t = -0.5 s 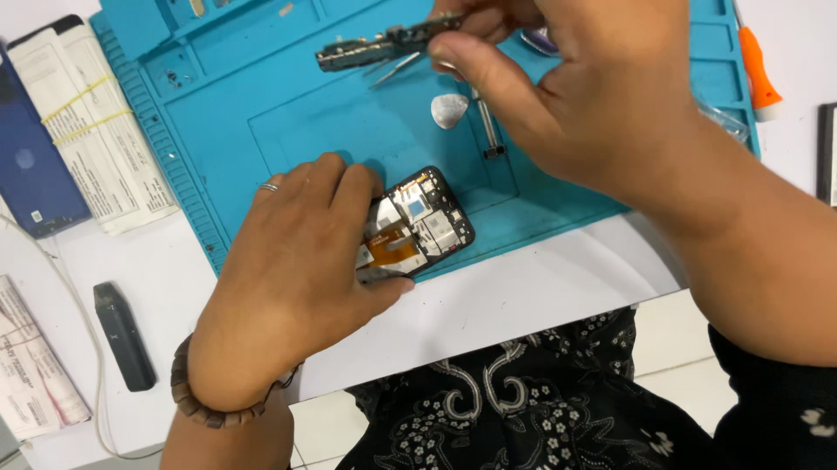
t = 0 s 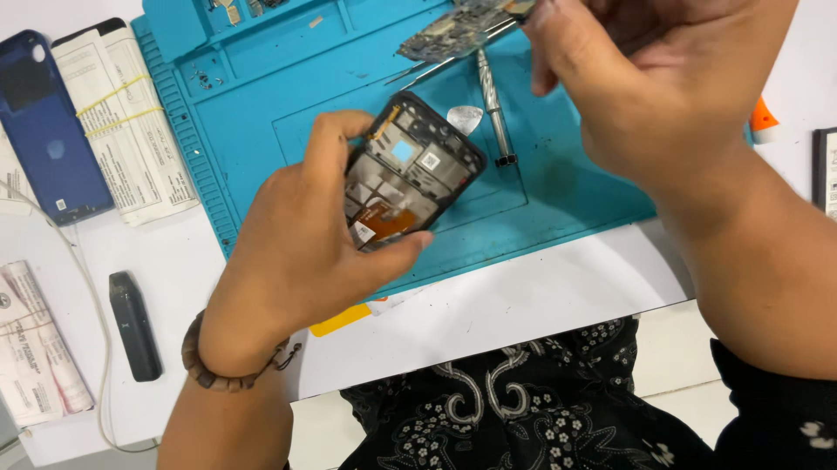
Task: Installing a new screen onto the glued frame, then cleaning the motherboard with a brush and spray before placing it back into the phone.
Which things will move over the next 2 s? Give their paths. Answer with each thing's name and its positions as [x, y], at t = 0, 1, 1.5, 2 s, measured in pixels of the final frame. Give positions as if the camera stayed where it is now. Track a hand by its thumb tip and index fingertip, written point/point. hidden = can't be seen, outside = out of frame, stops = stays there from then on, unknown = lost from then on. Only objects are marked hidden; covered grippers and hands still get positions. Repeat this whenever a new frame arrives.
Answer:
open black phone frame with screen: [392, 196] [393, 168] [409, 180] [413, 182]
blue phone motherboard: [464, 29] [471, 64] [450, 89] [430, 111]
left hand: [425, 250]/[379, 149] [340, 154]/[367, 98] [382, 182]/[361, 94] [383, 183]/[365, 96]
right hand: outside/[570, 72] [497, 81]/[500, 2] [462, 130]/[469, 42] [454, 129]/[477, 51]

